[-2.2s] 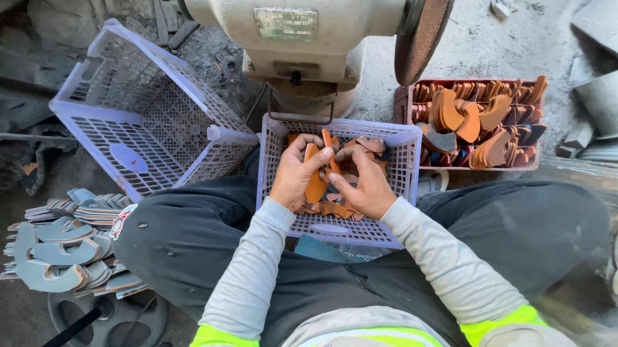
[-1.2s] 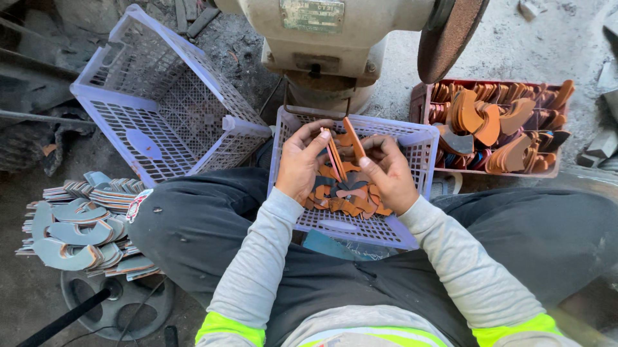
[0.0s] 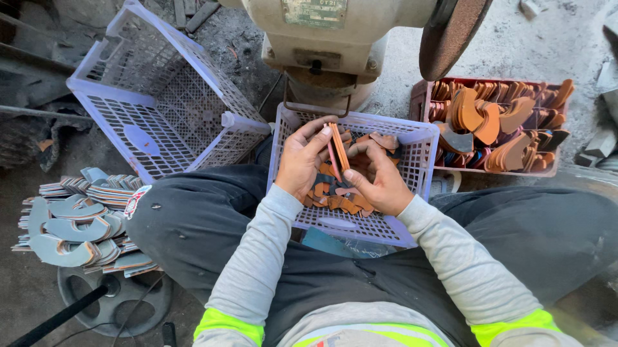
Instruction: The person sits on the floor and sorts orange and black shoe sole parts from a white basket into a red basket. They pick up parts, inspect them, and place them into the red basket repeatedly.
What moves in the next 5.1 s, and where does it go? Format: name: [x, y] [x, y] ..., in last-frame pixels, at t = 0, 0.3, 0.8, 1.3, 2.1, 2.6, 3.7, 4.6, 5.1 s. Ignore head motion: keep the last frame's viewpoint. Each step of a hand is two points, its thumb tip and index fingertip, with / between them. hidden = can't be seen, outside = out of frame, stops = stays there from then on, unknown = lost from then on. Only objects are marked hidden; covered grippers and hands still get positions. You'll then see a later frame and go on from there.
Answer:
stack of orange and black sole parts: [338, 150] [340, 150] [334, 154] [334, 150] [310, 142] [313, 152] [314, 156] [315, 154] [318, 148]
left hand: [327, 129]/[336, 120] [328, 129]/[336, 120] [324, 129]/[332, 121] [321, 127]/[328, 118] [291, 119]/[298, 107] [301, 130]/[305, 118] [308, 137]/[309, 125] [312, 139]/[312, 126] [316, 130]/[318, 117]
right hand: [347, 174]/[349, 155] [348, 173]/[350, 156] [351, 171]/[341, 153] [346, 178]/[341, 150] [380, 154]/[384, 150] [357, 160]/[365, 147] [371, 169]/[375, 150] [345, 164]/[352, 158] [374, 158]/[371, 150]

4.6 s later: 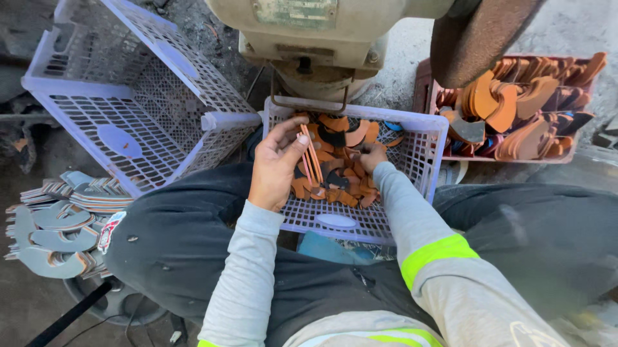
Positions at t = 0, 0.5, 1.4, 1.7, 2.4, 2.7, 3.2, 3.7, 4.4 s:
stack of orange and black sole parts: [310, 154] [313, 146] [344, 153] [342, 151] [345, 149] [344, 150] [344, 148] [320, 142] [316, 151]
left hand: [305, 139]/[305, 123] [310, 128]/[311, 111] [338, 136]/[346, 118] [334, 131]/[341, 115] [332, 128]/[339, 112] [334, 129]/[340, 113] [332, 127]/[337, 113] [308, 121]/[309, 107] [308, 133]/[308, 117]
right hand: [344, 152]/[352, 144] [375, 148]/[371, 139] [348, 169]/[361, 146] [348, 180]/[356, 149] [355, 174]/[354, 144] [353, 175]/[352, 146] [355, 172]/[353, 144] [374, 143]/[385, 142] [342, 174]/[348, 166]

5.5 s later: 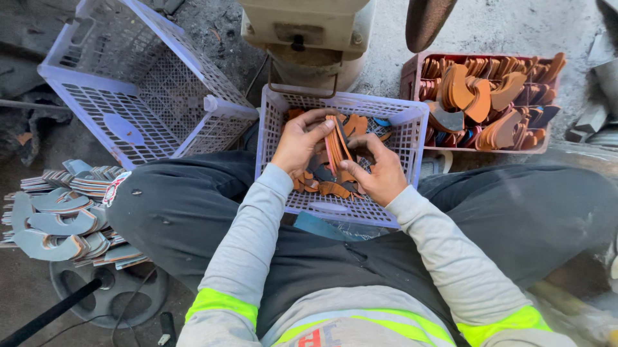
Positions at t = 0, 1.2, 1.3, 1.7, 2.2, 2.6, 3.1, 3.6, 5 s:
stack of orange and black sole parts: [336, 147] [336, 145] [336, 145] [329, 142] [302, 141] [294, 137] [302, 136] [330, 152] [343, 135]
left hand: [329, 123]/[335, 114] [332, 122]/[337, 116] [333, 123]/[337, 116] [325, 123]/[327, 112] [291, 116]/[300, 109] [284, 114]/[293, 107] [298, 113]/[305, 105] [333, 129]/[338, 118] [331, 121]/[334, 116]
right hand: [344, 164]/[352, 147] [348, 164]/[350, 146] [346, 164]/[349, 146] [354, 143]/[350, 134] [344, 176]/[353, 170] [334, 171]/[344, 160] [352, 144]/[355, 148] [356, 151]/[356, 134] [380, 125]/[378, 127]

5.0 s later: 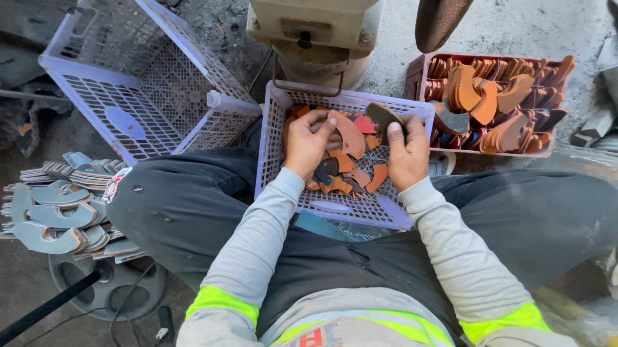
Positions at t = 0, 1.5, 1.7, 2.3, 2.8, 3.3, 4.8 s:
left hand: [335, 120]/[338, 114] [338, 120]/[346, 104] [341, 118]/[345, 106] [329, 117]/[342, 104] [333, 117]/[337, 102] [333, 115]/[337, 101] [363, 139]/[353, 120]
right hand: [385, 125]/[382, 126] [368, 146]/[364, 137] [354, 152]/[355, 142] [381, 129]/[376, 130] [353, 147]/[356, 138] [348, 154]/[348, 136] [424, 123]/[426, 121]

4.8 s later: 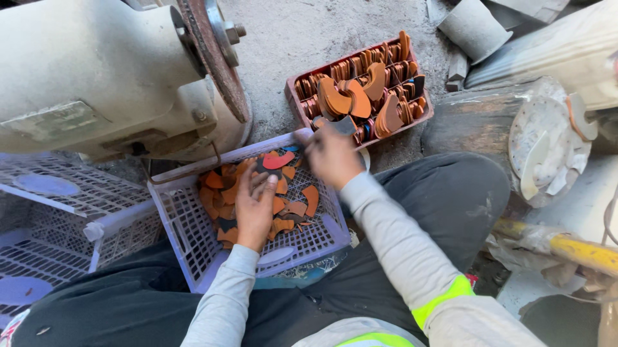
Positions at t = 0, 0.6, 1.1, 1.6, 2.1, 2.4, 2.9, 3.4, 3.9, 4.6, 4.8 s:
left hand: [272, 182]/[257, 166] [266, 200]/[260, 194] [281, 229]/[284, 222] [239, 205]/[246, 183] [253, 237]/[254, 215] [270, 205]/[264, 202] [255, 216]/[245, 206] [282, 218]/[271, 214] [297, 195]/[296, 177] [243, 229]/[247, 209] [265, 210]/[265, 199]
right hand: [319, 140]/[319, 137] [382, 70]/[388, 71] [365, 51]/[363, 42] [351, 162]/[348, 143] [322, 179]/[318, 156] [315, 180]/[312, 159] [316, 178]/[313, 155] [303, 180]/[304, 162] [293, 168]/[298, 159] [298, 169]/[300, 161] [298, 164]/[300, 156]

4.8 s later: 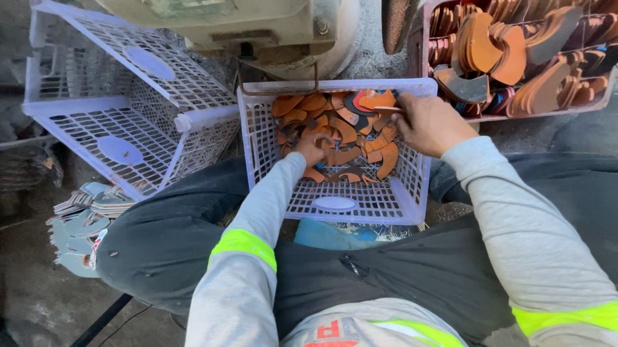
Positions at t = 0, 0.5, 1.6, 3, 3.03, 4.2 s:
small stack of orange sole parts: [387, 108] [388, 104] [342, 137] [379, 130] [377, 130] [397, 111]
left hand: [334, 152]/[339, 140] [332, 141]/[334, 138] [322, 147]/[320, 124] [310, 117]/[288, 81] [311, 118]/[291, 82] [364, 184]/[379, 163]
right hand: [396, 117]/[401, 108] [399, 110]/[404, 104] [352, 156]/[343, 127] [380, 146]/[380, 118] [379, 148]/[379, 119] [398, 130]/[402, 105]

